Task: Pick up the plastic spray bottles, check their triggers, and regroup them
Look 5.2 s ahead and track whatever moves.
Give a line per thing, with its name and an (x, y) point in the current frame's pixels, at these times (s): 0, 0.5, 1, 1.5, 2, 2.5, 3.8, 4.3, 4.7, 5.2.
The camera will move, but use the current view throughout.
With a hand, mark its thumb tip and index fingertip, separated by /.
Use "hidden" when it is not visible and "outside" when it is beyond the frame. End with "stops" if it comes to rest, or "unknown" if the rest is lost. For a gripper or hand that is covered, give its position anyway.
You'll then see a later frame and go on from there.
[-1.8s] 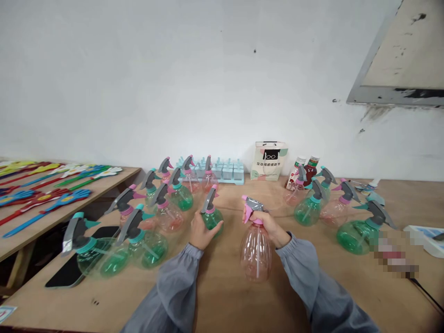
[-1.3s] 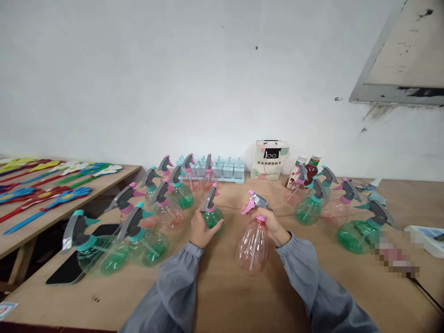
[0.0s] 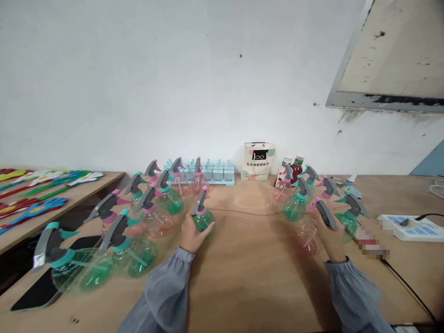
green spray bottle with pink trigger: (203, 216) (203, 216) (214, 222) (243, 234) (248, 232) (242, 229) (236, 241) (237, 245) (237, 247) (242, 232)
pink spray bottle with pink trigger: (198, 179) (198, 179) (198, 179) (200, 182) (202, 188) (201, 216) stops
left hand: (212, 221)/(198, 213) (211, 222)/(198, 213) (220, 226)/(209, 213) (208, 194)/(197, 187) (209, 188)/(199, 182) (210, 223)/(197, 212) stops
right hand: (316, 210)/(316, 212) (313, 202)/(317, 200) (284, 229)/(292, 218) (235, 222)/(239, 202) (238, 220)/(235, 207) (241, 206)/(231, 194) (232, 218)/(223, 213) (234, 221)/(225, 217) (232, 223)/(224, 219) (237, 211)/(231, 204)

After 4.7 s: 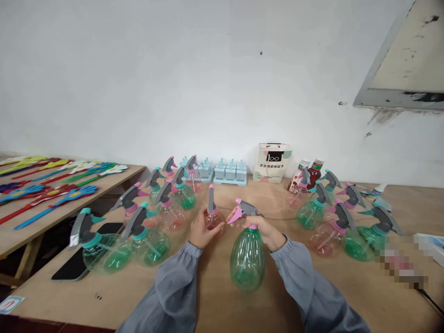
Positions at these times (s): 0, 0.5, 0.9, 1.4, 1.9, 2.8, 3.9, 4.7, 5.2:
green spray bottle with pink trigger: (248, 252) (254, 237) (278, 217) (276, 220) (258, 234) (254, 235) (278, 192) stops
pink spray bottle with pink trigger: (212, 216) (212, 216) (213, 215) (213, 219) (213, 219) (213, 219) (213, 219) (232, 222) (244, 229)
left hand: (221, 223)/(209, 210) (221, 223)/(209, 210) (221, 223)/(210, 210) (221, 229)/(203, 214) (247, 242)/(249, 237) (247, 248)/(247, 227) (200, 229)/(183, 215) (238, 236)/(225, 211) (147, 232)/(101, 234)
right hand: (244, 227)/(235, 222) (249, 214)/(243, 207) (274, 196)/(274, 193) (279, 207)/(279, 206) (266, 212)/(260, 213) (257, 229)/(258, 220) (271, 196)/(287, 192) (257, 207)/(262, 194) (235, 222)/(245, 190)

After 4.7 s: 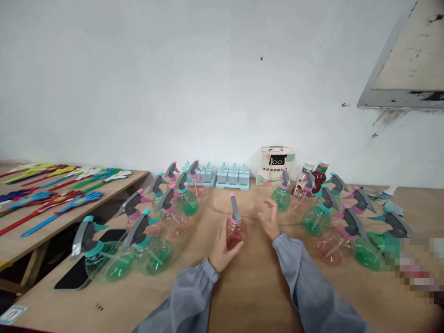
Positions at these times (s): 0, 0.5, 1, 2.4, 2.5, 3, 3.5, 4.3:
pink spray bottle with pink trigger: (235, 228) (247, 236) (254, 231) (252, 239) (253, 240) (253, 238) (277, 222) (288, 214)
green spray bottle with teal trigger: (151, 250) (151, 250) (209, 234) (218, 218) stops
left hand: (242, 243)/(228, 217) (149, 239)/(103, 243) (215, 231)/(208, 223) (226, 226)/(214, 205) (226, 226)/(214, 205) (226, 226)/(215, 208) stops
right hand: (261, 213)/(266, 198) (238, 229)/(248, 195) (247, 213)/(244, 200) (255, 213)/(251, 210) (254, 214)/(249, 209) (258, 212)/(255, 209) (279, 198)/(278, 196) (288, 199)/(289, 193)

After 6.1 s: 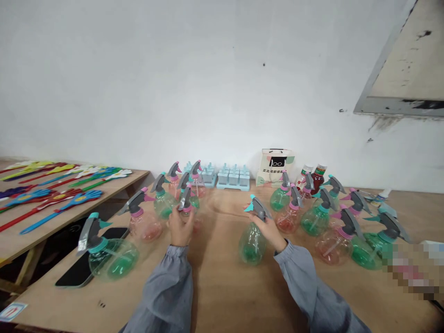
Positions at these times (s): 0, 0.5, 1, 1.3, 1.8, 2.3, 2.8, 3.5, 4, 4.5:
green spray bottle with teal trigger: (253, 239) (256, 234) (254, 244) (249, 243) (248, 241) (248, 242) (250, 242) (304, 249) (301, 245) (304, 244)
pink spray bottle with pink trigger: (185, 216) (215, 222) (215, 221) (216, 221) (216, 221) (216, 220) (216, 222) (215, 222) (216, 222) (226, 228)
left hand: (193, 208)/(186, 206) (222, 222)/(217, 214) (221, 222)/(217, 213) (221, 222)/(216, 214) (222, 222)/(216, 215) (222, 222)/(216, 215) (222, 222)/(216, 215) (221, 222)/(216, 214) (223, 224)/(216, 214) (225, 229)/(228, 221)
right hand: (248, 215)/(246, 207) (257, 210)/(250, 199) (250, 219)/(242, 212) (249, 216)/(241, 209) (248, 213)/(243, 209) (246, 215)/(242, 211) (251, 216)/(248, 215) (304, 229)/(307, 219) (298, 224)/(316, 214) (275, 264)/(294, 244)

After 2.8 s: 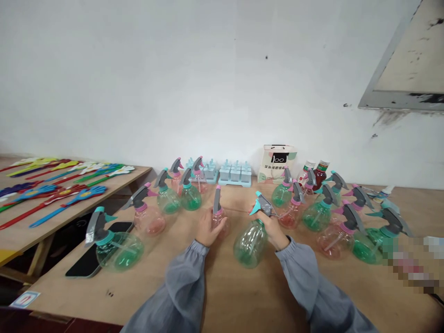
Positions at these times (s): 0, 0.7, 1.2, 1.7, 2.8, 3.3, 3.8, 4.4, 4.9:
green spray bottle with teal trigger: (252, 237) (306, 244) (303, 240) stops
pink spray bottle with pink trigger: (218, 217) (217, 217) (218, 218) (228, 223) (243, 244) (242, 249) (242, 251) stops
green spray bottle with teal trigger: (190, 194) (190, 194) (190, 194) (190, 194) (201, 206) (212, 212) stops
left hand: (224, 217)/(218, 210) (223, 217)/(218, 210) (225, 220)/(218, 210) (227, 224)/(230, 216) (207, 206)/(195, 198) (218, 216)/(207, 205) stops
right hand: (252, 211)/(249, 210) (305, 224)/(308, 215) (300, 219)/(318, 209) (276, 258)/(296, 238) (234, 216)/(230, 213) (236, 222)/(232, 220) unknown

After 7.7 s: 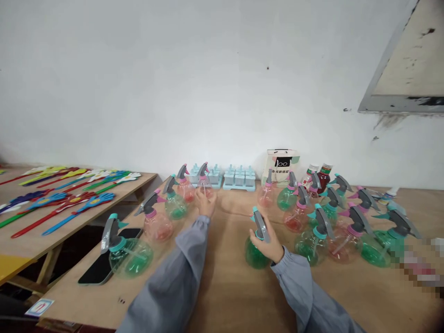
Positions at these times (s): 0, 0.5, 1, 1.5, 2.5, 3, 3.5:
pink spray bottle with pink trigger: (205, 186) (205, 186) (212, 199) (224, 221) (224, 221) (220, 220) (221, 221)
right hand: (252, 232)/(252, 214) (252, 236)/(248, 217) (256, 219)/(249, 210) (257, 213)/(249, 204) (259, 218)/(256, 215) (258, 222)/(250, 215) (257, 221)/(253, 218)

